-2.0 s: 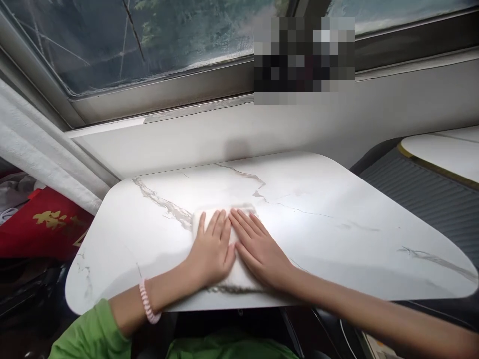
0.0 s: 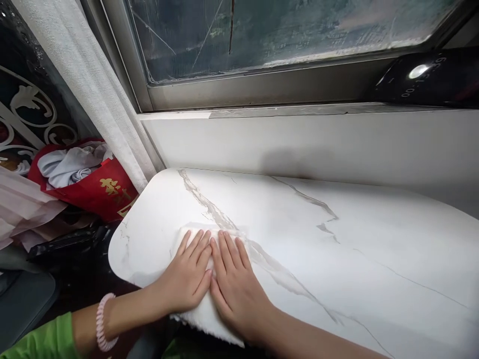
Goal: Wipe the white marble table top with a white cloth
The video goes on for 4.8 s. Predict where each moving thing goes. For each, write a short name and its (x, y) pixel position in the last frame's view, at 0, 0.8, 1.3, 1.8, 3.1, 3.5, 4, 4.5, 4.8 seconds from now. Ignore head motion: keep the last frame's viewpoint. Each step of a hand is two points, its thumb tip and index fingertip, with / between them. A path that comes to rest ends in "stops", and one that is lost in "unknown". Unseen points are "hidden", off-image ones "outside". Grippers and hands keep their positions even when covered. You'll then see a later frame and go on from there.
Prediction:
white folded cloth: (210, 279) (193, 182) (193, 196) (176, 266) (169, 192) (144, 245) (144, 238) (177, 182) (177, 182)
left hand: (211, 272)/(219, 245) (192, 174)/(197, 170) (190, 190)/(196, 181) (172, 259)/(184, 236) (169, 184)/(175, 178) (142, 239)/(151, 221) (142, 231)/(147, 213) (178, 175)/(183, 169) (179, 176)/(184, 169)
right hand: (212, 276)/(208, 241) (193, 177)/(197, 165) (191, 193)/(196, 178) (172, 265)/(177, 234) (169, 187)/(174, 175) (138, 244)/(148, 219) (143, 221)/(143, 211) (178, 172)/(179, 168) (179, 172)/(181, 168)

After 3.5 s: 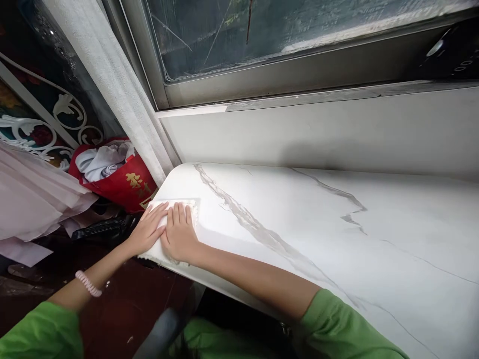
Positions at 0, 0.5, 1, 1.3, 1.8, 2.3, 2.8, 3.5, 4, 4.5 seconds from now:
white folded cloth: (167, 231) (166, 225) (194, 176) (194, 175) (189, 234) (192, 226) (213, 177) (244, 261) (251, 202) (254, 179)
left hand: (165, 226)/(171, 210) (164, 219)/(168, 204) (194, 169)/(199, 163) (195, 169)/(200, 163) (188, 232)/(193, 211) (192, 221)/(196, 204) (213, 171)/(216, 162) (241, 257)/(246, 229) (249, 195)/(252, 184) (253, 172)/(257, 164)
right hand: (162, 230)/(169, 208) (165, 210)/(164, 202) (195, 165)/(195, 162) (196, 166)/(197, 162) (185, 228)/(188, 209) (190, 216)/(192, 201) (214, 165)/(214, 160) (238, 262)/(245, 222) (251, 197)/(250, 181) (257, 174)/(256, 162)

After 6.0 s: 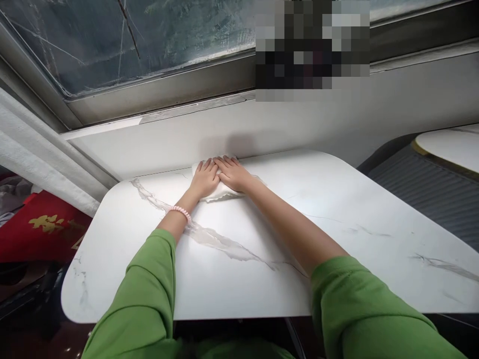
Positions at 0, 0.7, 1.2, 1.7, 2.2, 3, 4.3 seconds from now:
white folded cloth: (220, 181) (252, 231) (286, 278) (251, 180) (257, 188) (333, 260) (357, 239)
left hand: (217, 174)/(219, 163) (255, 225)/(252, 204) (296, 273)/(286, 239) (254, 172)/(252, 161) (263, 184)/(258, 169) (355, 258)/(334, 219) (373, 229)/(349, 200)
right hand: (220, 172)/(214, 159) (255, 224)/(243, 199) (294, 267)/(275, 234) (254, 168)/(245, 159) (261, 177)/(251, 164) (340, 241)/(321, 211) (361, 217)/(335, 196)

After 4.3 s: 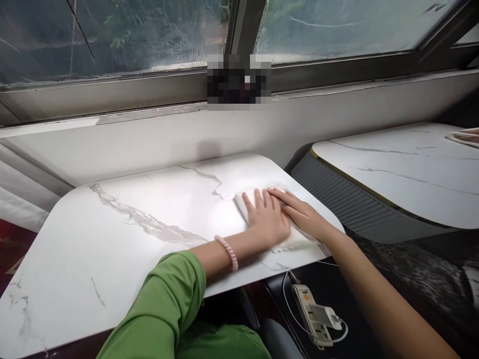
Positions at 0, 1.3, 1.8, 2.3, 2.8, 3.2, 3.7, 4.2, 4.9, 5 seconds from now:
white folded cloth: (278, 219) (261, 168) (265, 170) (296, 212) (300, 230) (269, 203) (230, 168) (236, 180) (276, 235) (276, 237)
left hand: (285, 211)/(273, 192) (264, 159)/(262, 152) (267, 163)/(265, 154) (305, 208)/(297, 190) (311, 224)/(301, 202) (277, 196)/(272, 180) (235, 161)/(235, 154) (241, 173)/(239, 163) (289, 233)/(276, 209) (288, 233)/(276, 208)
right hand: (280, 203)/(265, 190) (264, 158)/(253, 151) (269, 161)/(259, 153) (301, 202)/(290, 186) (304, 215)/(291, 198) (273, 190)/(263, 177) (236, 159)/(228, 152) (241, 170)/(233, 162) (282, 224)/(267, 206) (281, 221)/(266, 208)

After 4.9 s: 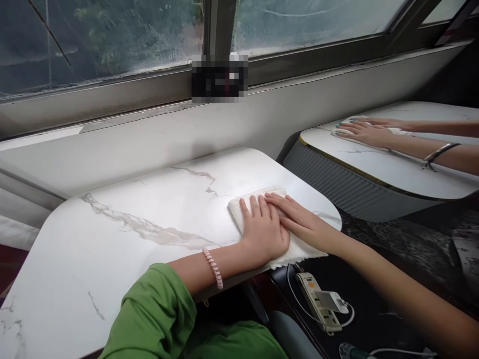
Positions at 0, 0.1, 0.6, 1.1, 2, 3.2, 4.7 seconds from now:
white folded cloth: (274, 228) (274, 231) (247, 220) (202, 178) (210, 208) (215, 244) (179, 248)
left hand: (286, 226)/(271, 202) (285, 225)/(271, 202) (255, 212)/(249, 195) (202, 170)/(202, 162) (210, 202)/(210, 186) (217, 238)/(215, 214) (178, 239)/(178, 218)
right hand: (279, 216)/(262, 200) (277, 214)/(261, 202) (253, 203)/(239, 192) (203, 167)/(197, 162) (212, 197)/(206, 184) (216, 230)/(205, 212) (181, 238)/(172, 215)

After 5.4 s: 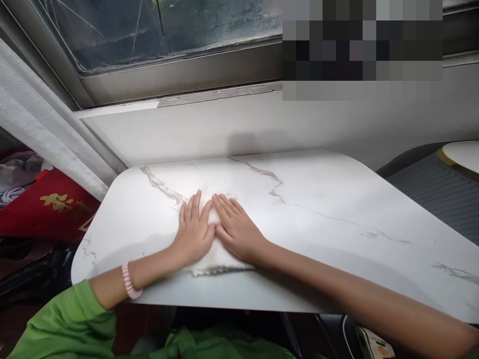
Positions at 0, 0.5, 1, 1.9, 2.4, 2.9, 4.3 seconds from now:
white folded cloth: (214, 235) (187, 179) (186, 183) (193, 279) (165, 213) (154, 182) (115, 248)
left hand: (211, 222)/(211, 201) (182, 169)/(186, 161) (182, 177)/(186, 167) (193, 279)/(194, 240) (166, 210)/(166, 191) (153, 174)/(157, 165) (110, 240)/(120, 219)
right hand: (216, 223)/(209, 198) (185, 170)/(187, 160) (185, 178)/(187, 166) (194, 283)/(187, 238) (161, 202)/(159, 189) (153, 173)/(156, 164) (102, 261)/(113, 226)

